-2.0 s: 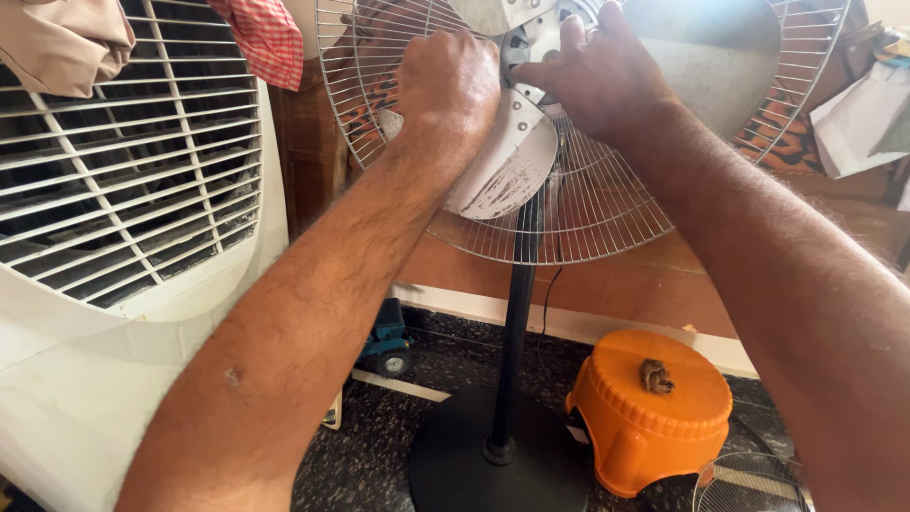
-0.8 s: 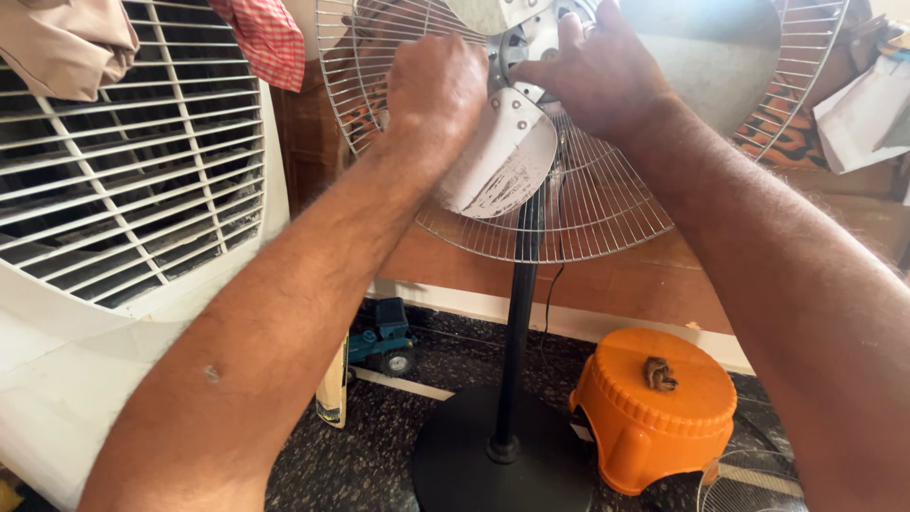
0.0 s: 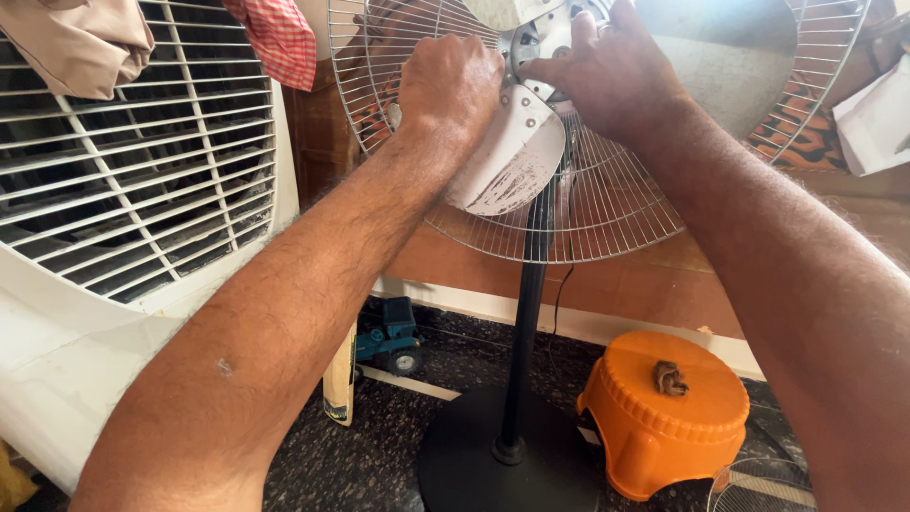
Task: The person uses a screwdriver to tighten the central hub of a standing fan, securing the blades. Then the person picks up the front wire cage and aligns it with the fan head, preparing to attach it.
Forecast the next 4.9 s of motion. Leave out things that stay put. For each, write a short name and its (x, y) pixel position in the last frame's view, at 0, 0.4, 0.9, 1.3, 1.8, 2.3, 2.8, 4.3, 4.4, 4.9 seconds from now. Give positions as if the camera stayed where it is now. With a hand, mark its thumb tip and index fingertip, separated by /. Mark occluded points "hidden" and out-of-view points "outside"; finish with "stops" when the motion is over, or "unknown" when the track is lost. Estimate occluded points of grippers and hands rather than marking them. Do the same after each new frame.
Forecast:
screwdriver with orange and blue handle: hidden hidden hidden hidden hidden (438, 56) (486, 157) (598, 181) (597, 180) (599, 149)
metal three-blade fan rotor: (557, 46) (556, 45) (557, 46) (557, 42) (559, 44) (566, 51) (564, 58) (579, 59) (573, 60) (582, 63)
left hand: (466, 87)/(459, 85) (464, 88)/(460, 86) (465, 90)/(461, 91) (464, 87)/(457, 89) (456, 87)/(454, 85) (429, 76)/(415, 72) (460, 174)/(467, 172) (585, 61)/(572, 44) (577, 64)/(573, 35) (584, 76)/(573, 27)
right hand: (567, 75)/(531, 70) (571, 70)/(526, 69) (566, 69)/(528, 74) (573, 66)/(527, 65) (570, 62)/(539, 72) (577, 78)/(526, 67) (551, 112)/(538, 37) (606, 206)/(610, 182) (603, 204)/(603, 166) (615, 214)/(603, 141)

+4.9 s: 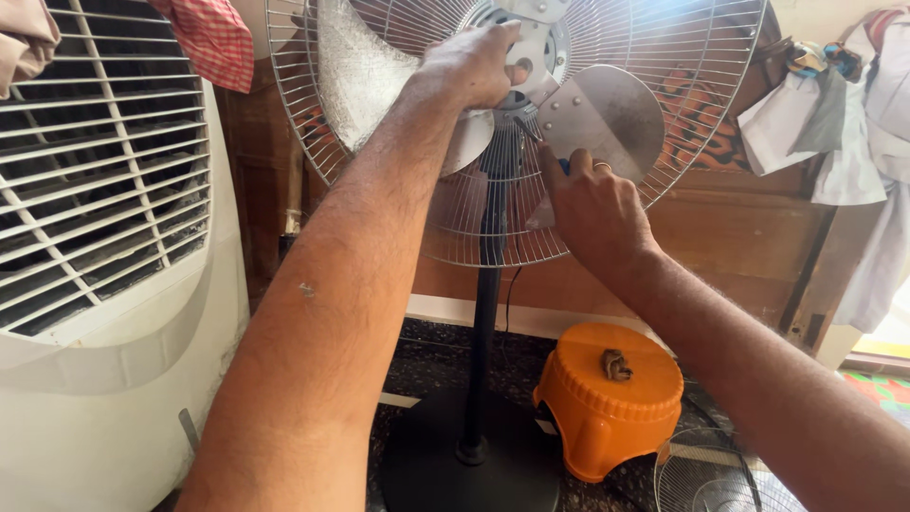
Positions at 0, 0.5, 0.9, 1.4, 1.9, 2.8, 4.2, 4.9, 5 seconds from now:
screwdriver with orange and blue handle: (545, 148) (537, 148) (527, 142) stops
right hand: (561, 210)/(549, 140) (553, 188)/(541, 135) (542, 178)/(545, 150) (534, 180)/(530, 133) (538, 180)/(527, 132) (553, 176)/(532, 127) (552, 174)/(528, 134) (551, 178)/(531, 130) (556, 182)/(527, 130)

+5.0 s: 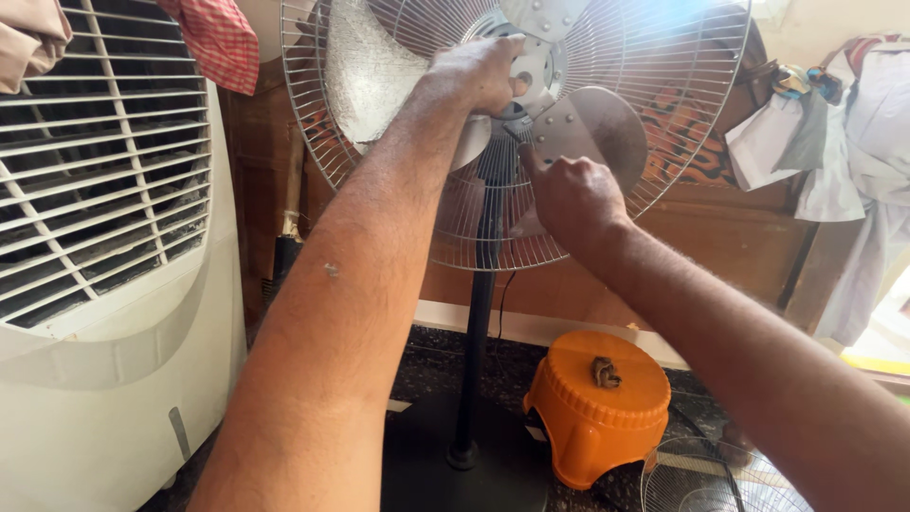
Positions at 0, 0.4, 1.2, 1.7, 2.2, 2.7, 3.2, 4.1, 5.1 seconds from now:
screwdriver with orange and blue handle: (528, 151) (530, 201) (613, 138) (586, 159) (570, 181) (595, 153) (640, 109) (614, 129) (645, 124)
metal three-blade fan rotor: (525, 80) (515, 83) stops
left hand: (529, 94)/(521, 39) (521, 80)/(510, 46) (439, 256)/(446, 211) (451, 297)/(452, 257) (511, 287)/(528, 227) (493, 291)/(500, 205) (464, 283)/(512, 215) (465, 291)/(511, 222) (463, 283)/(508, 217)
right hand: (555, 190)/(527, 139) (564, 235)/(528, 184) (618, 182)/(618, 132) (592, 196)/(589, 150) (584, 218)/(576, 174) (609, 197)/(600, 151) (645, 154)/(651, 105) (619, 169)/(619, 122) (646, 165)/(653, 116)

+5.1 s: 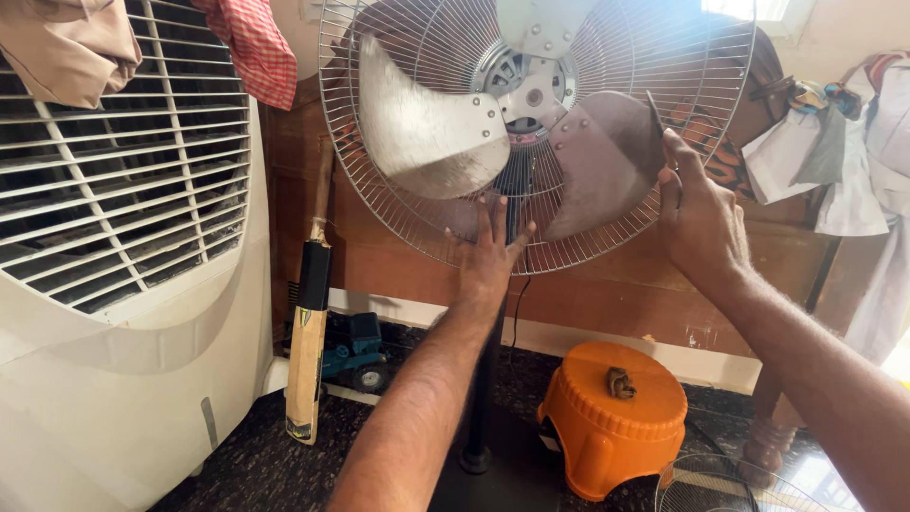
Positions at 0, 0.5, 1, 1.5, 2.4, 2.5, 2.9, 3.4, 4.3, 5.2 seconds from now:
screwdriver with orange and blue handle: (664, 135) (630, 164) (610, 186) (631, 184) (605, 181) (612, 177) (673, 119) (623, 111) (604, 112) (605, 105)
left hand: (485, 286)/(530, 224) (469, 283)/(483, 245) (534, 179)/(482, 133) (544, 121)/(506, 106) (524, 126)/(506, 95) (520, 126)/(511, 81) (564, 118)/(534, 58) (555, 102)/(531, 68) stops
right hand: (665, 173)/(671, 127) (633, 202)/(633, 159) (617, 216)/(614, 181) (641, 221)/(636, 183) (623, 216)/(614, 177) (632, 214)/(619, 169) (689, 162)/(679, 120) (647, 131)/(617, 111) (619, 134)/(609, 116) (629, 128)/(615, 109)

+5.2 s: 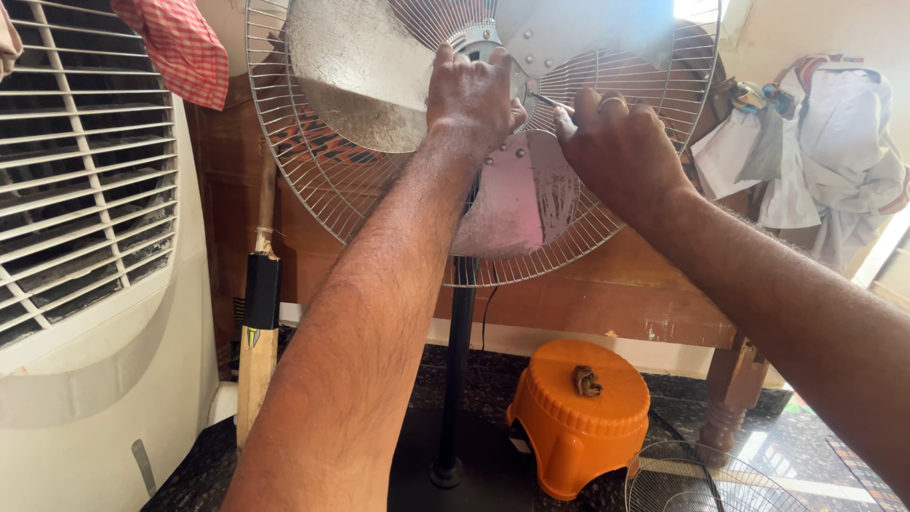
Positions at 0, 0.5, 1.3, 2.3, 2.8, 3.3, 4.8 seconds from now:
screwdriver with orange and blue handle: (563, 110) (556, 109) (561, 109) (558, 106) (560, 104) (555, 106) (599, 127)
left hand: (505, 99)/(490, 68) (504, 100)/(490, 71) (523, 108)/(496, 73) (507, 92)/(498, 74) (497, 81)/(501, 73) (507, 92)/(500, 74) (496, 96)/(494, 82)
right hand: (588, 133)/(573, 113) (579, 135)/(578, 129) (570, 128)/(565, 113) (577, 124)/(578, 126) (572, 117)/(572, 116) (583, 125)/(589, 130) (643, 157)/(606, 132)

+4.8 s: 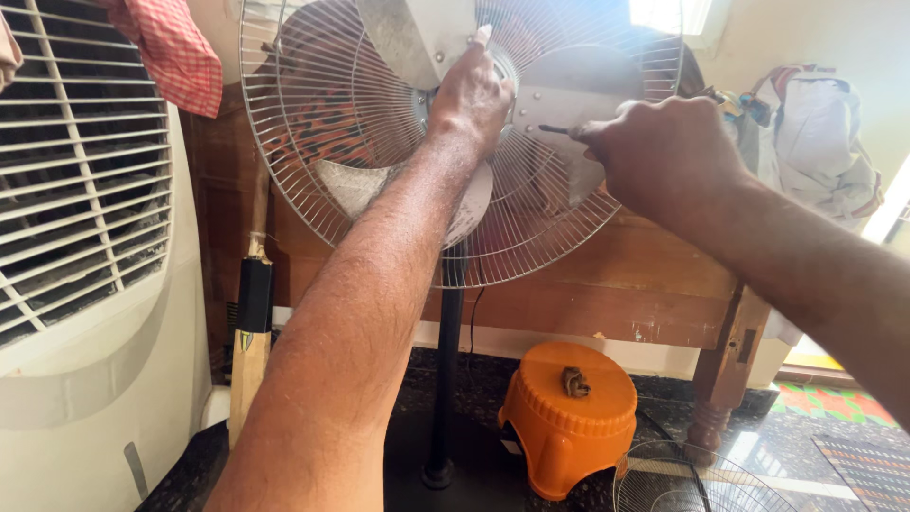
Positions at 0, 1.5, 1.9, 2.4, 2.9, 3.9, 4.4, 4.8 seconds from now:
screwdriver with orange and blue handle: (574, 132) (511, 61) (501, 60) (500, 58) (496, 54) (484, 47) (488, 54) (499, 56)
left hand: (480, 105)/(478, 92) (487, 124)/(480, 137) (488, 124)/(480, 137) (490, 125)/(481, 137) (488, 126)/(481, 139) (484, 123)/(478, 137) stops
right hand: (614, 160)/(581, 137) (523, 74)/(525, 73) (512, 71)/(508, 65) (525, 68)/(527, 66) (520, 62)/(523, 65) (514, 73)/(513, 65) (526, 86)/(527, 81) (529, 77)/(512, 49)

